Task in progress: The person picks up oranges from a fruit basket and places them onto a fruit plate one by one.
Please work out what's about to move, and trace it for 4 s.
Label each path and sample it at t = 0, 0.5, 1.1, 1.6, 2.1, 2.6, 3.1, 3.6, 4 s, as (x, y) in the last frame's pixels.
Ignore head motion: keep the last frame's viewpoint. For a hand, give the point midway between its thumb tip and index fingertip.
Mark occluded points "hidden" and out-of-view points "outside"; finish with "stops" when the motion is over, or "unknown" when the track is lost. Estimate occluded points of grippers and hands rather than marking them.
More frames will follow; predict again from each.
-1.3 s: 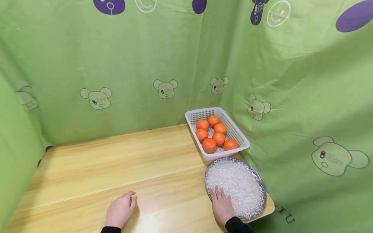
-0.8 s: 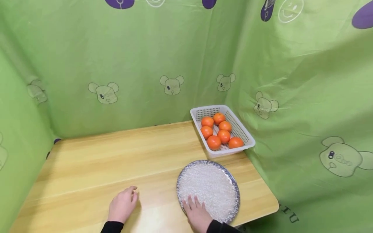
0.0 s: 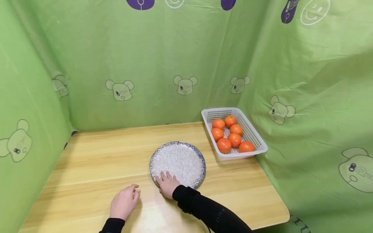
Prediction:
white plastic basket: (234, 133) (234, 133) (234, 133) (236, 144) (238, 154) stops
orange: (224, 145) (224, 145) (224, 145) (227, 158) (228, 170) (227, 168) (226, 170) (226, 172) (207, 146)
orange: (217, 134) (217, 134) (217, 134) (218, 142) (220, 156) (220, 154) (220, 154) (220, 154) hidden
orange: (234, 140) (234, 140) (234, 140) (238, 151) (239, 163) (239, 161) (239, 161) (239, 161) hidden
orange: (219, 124) (219, 124) (219, 124) (220, 132) (222, 143) (221, 140) (221, 140) (221, 140) hidden
orange: (237, 130) (237, 130) (237, 130) (239, 139) (242, 150) (242, 149) (242, 149) (242, 149) hidden
orange: (231, 121) (231, 121) (231, 121) (232, 129) (235, 138) stops
orange: (247, 148) (247, 148) (247, 148) (252, 160) (254, 173) (255, 171) (255, 171) (255, 171) hidden
left hand: (140, 188) (142, 188) (143, 189) (146, 189) (148, 189) stops
right hand: (160, 182) (170, 179) (221, 153) (225, 171) (223, 184) (223, 178) (224, 160) (222, 162) (209, 150)

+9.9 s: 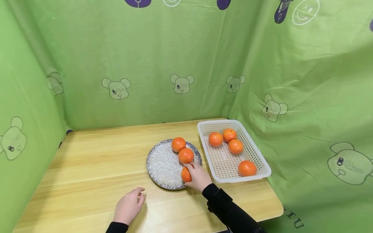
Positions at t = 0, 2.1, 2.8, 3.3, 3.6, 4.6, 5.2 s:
orange: (216, 139) hidden (204, 154) (184, 186) (176, 186) (161, 149) (162, 153)

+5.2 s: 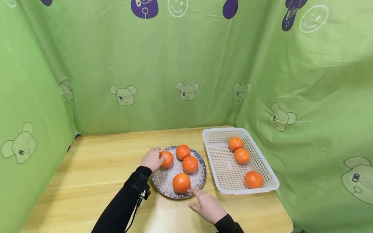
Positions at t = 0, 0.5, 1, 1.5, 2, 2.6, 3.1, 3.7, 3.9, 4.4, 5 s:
orange: (242, 156) (242, 156) (242, 156) (240, 160) (239, 164) (203, 163) (187, 198) (171, 193) (161, 180) (158, 169) (158, 175)
left hand: (164, 153) (157, 191) (157, 198) (154, 198) (153, 197) (163, 190) (171, 194) (178, 187) (167, 177) (164, 167) (156, 176)
right hand: (190, 197) (190, 197) (205, 170) (235, 148) (235, 161) (201, 162) (184, 196) (173, 194) (179, 194) (185, 197) (187, 195)

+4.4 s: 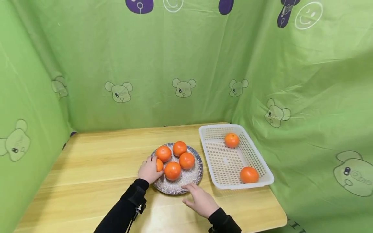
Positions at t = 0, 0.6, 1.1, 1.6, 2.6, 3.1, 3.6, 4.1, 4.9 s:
orange: (231, 140) (231, 140) (231, 140) (231, 140) (232, 149) (233, 153) (200, 155) (188, 176) (191, 172)
left hand: (162, 164) (154, 173) (158, 198) (160, 199) (155, 198) (158, 195) (163, 195) (161, 198) (161, 198)
right hand: (183, 192) (185, 191) (186, 193) (200, 166) (229, 142) (228, 151) (196, 155) (184, 175) (214, 154)

